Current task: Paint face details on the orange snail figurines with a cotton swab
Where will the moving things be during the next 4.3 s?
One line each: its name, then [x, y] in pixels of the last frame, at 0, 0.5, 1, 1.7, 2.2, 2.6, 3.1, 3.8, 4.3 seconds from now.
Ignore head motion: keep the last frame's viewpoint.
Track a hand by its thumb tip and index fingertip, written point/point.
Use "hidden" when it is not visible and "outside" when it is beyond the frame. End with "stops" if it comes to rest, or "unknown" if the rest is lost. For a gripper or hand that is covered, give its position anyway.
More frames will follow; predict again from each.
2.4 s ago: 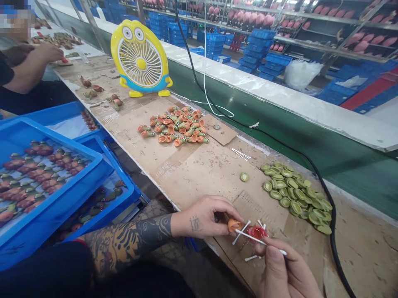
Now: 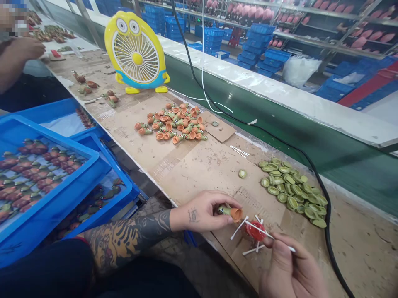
orange and green snail figurine: [232, 213] [231, 211] [232, 215] [232, 216] [230, 209] [228, 204] [228, 210] stops
white cotton swab: [270, 236] [270, 236] [266, 234] [260, 230] [274, 238] [284, 246] [256, 224] [275, 238] hidden
left hand: [236, 225]/[242, 211] [235, 225]/[237, 205] [236, 231]/[237, 213] [236, 234]/[239, 217] [239, 226]/[235, 208] [237, 216]/[232, 203] [236, 225]/[233, 211] [233, 225]/[230, 217] [235, 224]/[231, 214]

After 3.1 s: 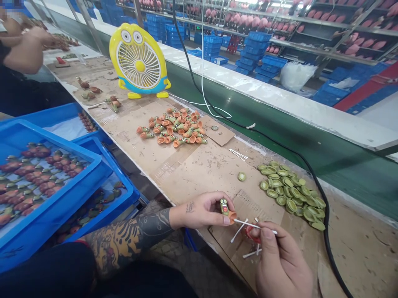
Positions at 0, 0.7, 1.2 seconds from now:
white cotton swab: [255, 226] [274, 240] hidden
right hand: [264, 226]/[258, 227] [284, 243]/[280, 241] unknown

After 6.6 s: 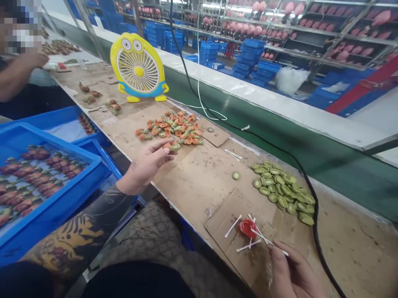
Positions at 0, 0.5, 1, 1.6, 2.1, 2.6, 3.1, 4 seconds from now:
white cotton swab: hidden hidden [259, 238] [244, 229] [249, 229] [261, 235] [278, 245] [265, 230]
orange and green snail figurine: [170, 148] [215, 215] [221, 215] [223, 219] [224, 218] [223, 208] [224, 210] [223, 206]
left hand: [171, 148]/[173, 142] [223, 220]/[223, 201] [223, 230]/[223, 211] [224, 230]/[229, 217] [225, 226]/[232, 216] [227, 219]/[228, 205] [228, 222]/[228, 209] [225, 215]/[230, 202]

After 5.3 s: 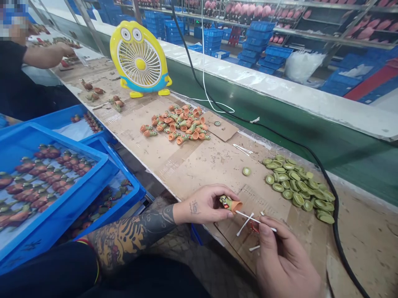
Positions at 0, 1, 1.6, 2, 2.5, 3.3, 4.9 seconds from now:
white cotton swab: [256, 221] [277, 233] [259, 217] [257, 215] [274, 224] [278, 236] [278, 236]
orange and green snail figurine: [232, 204] [228, 198] [230, 205] [230, 207] [231, 207] [230, 205] [242, 234]
left hand: [236, 217]/[240, 204] [237, 212]/[233, 196] [238, 222]/[236, 205] [239, 220]/[236, 209] [237, 214]/[233, 210] [240, 215]/[234, 207] [250, 266]/[249, 230]
right hand: [263, 224]/[259, 224] [283, 235]/[280, 234] [266, 217]/[264, 215] [264, 216]/[262, 214] [279, 225]/[280, 223] [299, 205]/[306, 200] [280, 281]/[284, 258]

